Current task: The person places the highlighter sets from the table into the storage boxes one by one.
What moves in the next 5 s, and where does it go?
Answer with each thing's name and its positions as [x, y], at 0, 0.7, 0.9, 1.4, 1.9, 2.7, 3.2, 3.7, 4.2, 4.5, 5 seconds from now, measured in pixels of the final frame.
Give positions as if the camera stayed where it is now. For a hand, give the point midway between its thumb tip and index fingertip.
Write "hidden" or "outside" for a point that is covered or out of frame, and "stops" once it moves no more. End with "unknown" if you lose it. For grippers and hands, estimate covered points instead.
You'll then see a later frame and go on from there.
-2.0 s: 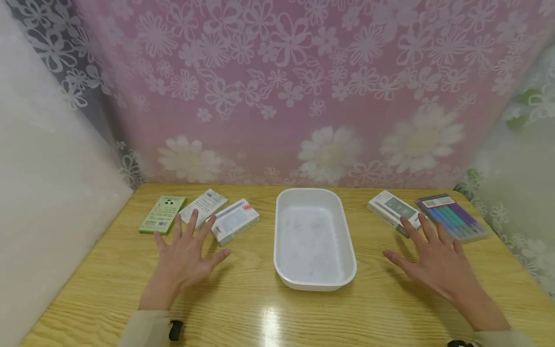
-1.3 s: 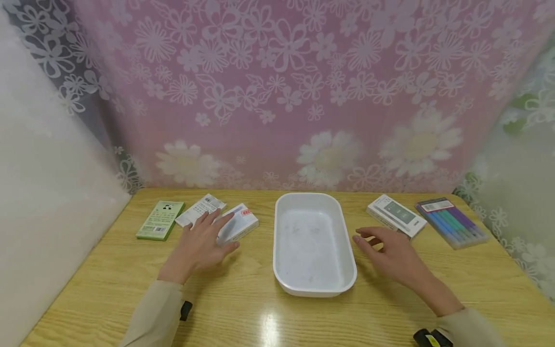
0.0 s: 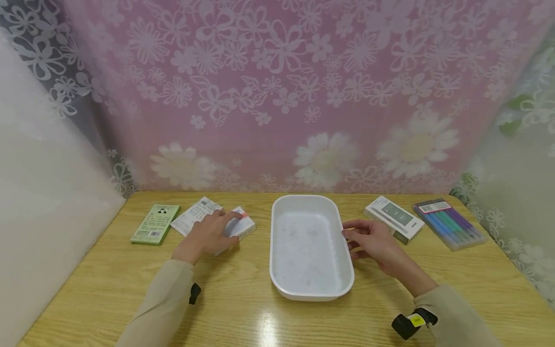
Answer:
white highlighter box with red sticker: [232, 227] [232, 225] [233, 225] [237, 226] [244, 228] [268, 231] [283, 235] [292, 241] [300, 247] [301, 253] [302, 259]
left hand: [247, 226] [247, 225] [247, 225] [252, 227] [258, 229] [281, 236] [297, 241] [309, 246] [317, 252] [319, 257] [319, 262]

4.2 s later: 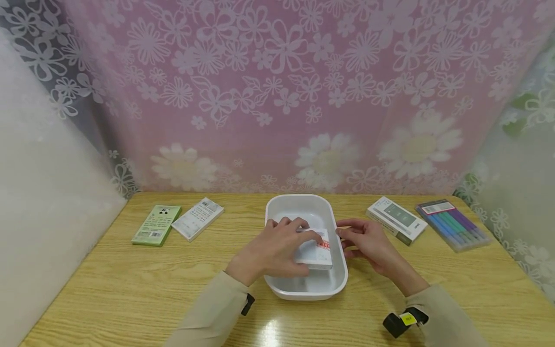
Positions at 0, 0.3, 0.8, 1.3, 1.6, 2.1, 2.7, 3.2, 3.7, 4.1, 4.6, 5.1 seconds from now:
white highlighter box with red sticker: [302, 248] [303, 254] [303, 260] stops
left hand: [319, 254] [320, 258] [320, 264] [319, 266] [319, 260] [301, 239] [273, 228] [245, 218] [232, 214] [228, 212] [226, 216] [226, 220]

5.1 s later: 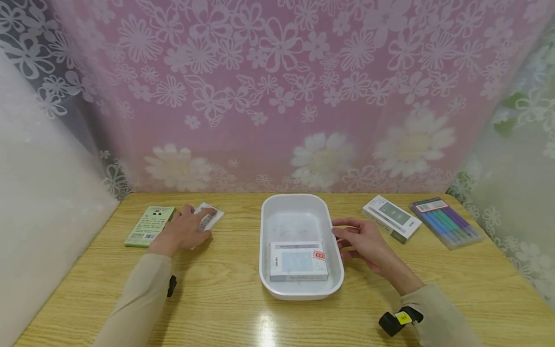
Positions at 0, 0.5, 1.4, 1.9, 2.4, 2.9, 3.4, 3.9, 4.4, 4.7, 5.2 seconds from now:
white highlighter box with printed text and barcode: [198, 221] [202, 221] [210, 216] [217, 209] [231, 206] [246, 205] [262, 207] [274, 208] [284, 211] [290, 214] [294, 221]
left hand: [221, 221] [225, 223] [229, 218] [235, 212] [248, 212] [264, 213] [279, 217] [292, 220] [304, 224] [310, 226] [314, 230]

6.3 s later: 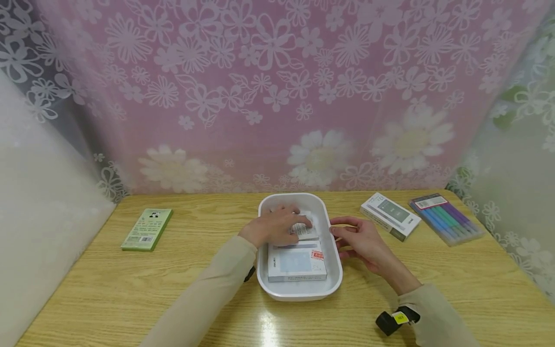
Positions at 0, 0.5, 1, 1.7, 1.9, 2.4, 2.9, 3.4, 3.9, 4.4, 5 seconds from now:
left hand: [310, 231] [310, 231] [308, 235] [292, 229] [285, 229] [272, 228] [255, 227] [238, 225] [222, 221] [205, 218] [188, 219]

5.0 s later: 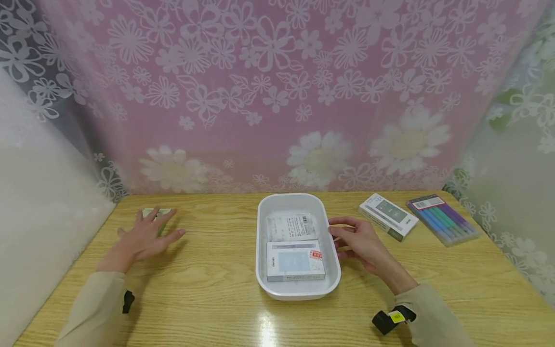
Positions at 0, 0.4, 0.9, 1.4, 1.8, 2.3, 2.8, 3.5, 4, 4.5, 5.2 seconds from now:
green highlighter box with panda: [147, 226] [147, 226] [150, 229] [155, 222] [161, 217] [172, 213] [191, 217] [219, 221] [236, 224] [254, 227] [274, 229]
left hand: [187, 219] [177, 220] [175, 221] [178, 217] [183, 216] [193, 215] [210, 222] [237, 229] [253, 234] [268, 238] [290, 242]

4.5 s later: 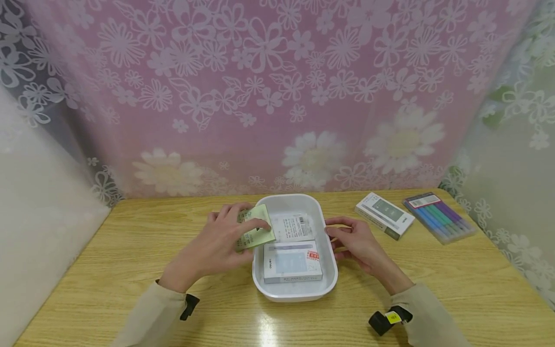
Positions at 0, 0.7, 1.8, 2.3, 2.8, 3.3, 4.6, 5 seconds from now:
green highlighter box with panda: [248, 229] [269, 230] [288, 242] [290, 249] [291, 253] stops
left hand: [264, 240] [285, 243] [306, 254] [308, 262] [309, 264] [309, 265] [261, 232] [261, 238]

